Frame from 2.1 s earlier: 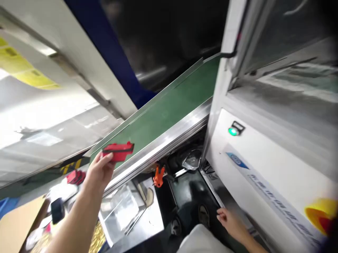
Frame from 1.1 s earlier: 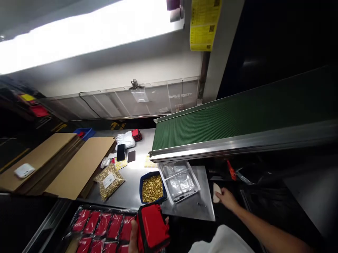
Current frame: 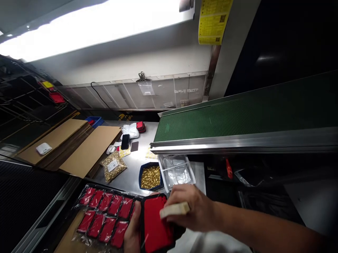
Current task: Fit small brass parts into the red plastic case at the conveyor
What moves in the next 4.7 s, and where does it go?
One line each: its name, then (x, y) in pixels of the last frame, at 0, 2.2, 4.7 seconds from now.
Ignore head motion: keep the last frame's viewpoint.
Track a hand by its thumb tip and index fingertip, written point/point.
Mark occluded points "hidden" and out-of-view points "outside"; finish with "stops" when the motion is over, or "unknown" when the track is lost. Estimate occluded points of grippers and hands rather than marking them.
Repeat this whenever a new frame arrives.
red and black plastic case: (157, 223) (149, 244) (149, 227)
wooden-handled brush: hidden (177, 197) (197, 179)
left hand: (148, 203)/(157, 192) (116, 246)/(133, 222) (136, 238)/(129, 214)
right hand: (168, 233)/(164, 221) (170, 194)/(170, 189) (186, 183)/(189, 193)

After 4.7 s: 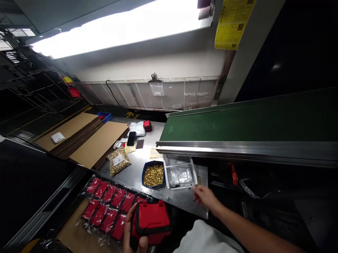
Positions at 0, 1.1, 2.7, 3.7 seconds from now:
red and black plastic case: (152, 220) (156, 220) (159, 229) (132, 228)
small metal clippers: hidden hidden (196, 200) (157, 197)
left hand: (141, 228)/(133, 206) (167, 236)/(153, 197) (171, 239)/(158, 208) (141, 231)/(128, 207)
right hand: (189, 184)/(192, 195) (160, 234)/(161, 207) (197, 205)/(196, 203) (156, 199)/(158, 190)

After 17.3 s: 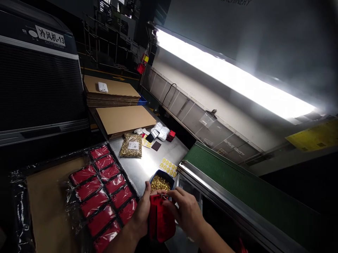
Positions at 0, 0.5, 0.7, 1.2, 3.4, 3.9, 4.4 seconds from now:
red and black plastic case: (161, 219) (162, 226) (163, 228) (162, 223) hidden hidden hidden
small metal clippers: (165, 197) (160, 204) (161, 204) (168, 241) (191, 203) (207, 200) (193, 219)
left hand: (152, 183)/(166, 189) (157, 187)/(169, 197) (159, 187)/(165, 202) (155, 187)/(164, 205) unknown
right hand: (165, 201)/(164, 198) (160, 209)/(159, 203) (161, 208)/(161, 205) (172, 249)/(170, 232) (198, 195)/(189, 203) (213, 201)/(201, 205) (196, 224)/(192, 227)

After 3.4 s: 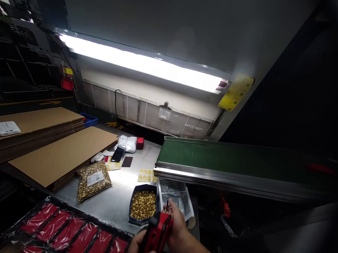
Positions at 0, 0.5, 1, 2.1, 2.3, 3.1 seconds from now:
red and black plastic case: hidden hidden hidden (150, 225) (145, 227) (139, 210)
small metal clippers: (167, 205) (175, 196) (178, 215) hidden hidden hidden
right hand: (171, 193)/(165, 207) (179, 194)/(172, 204) (181, 219)/(180, 224) (157, 246)/(153, 217) (151, 252)/(146, 217) (142, 231)/(147, 201)

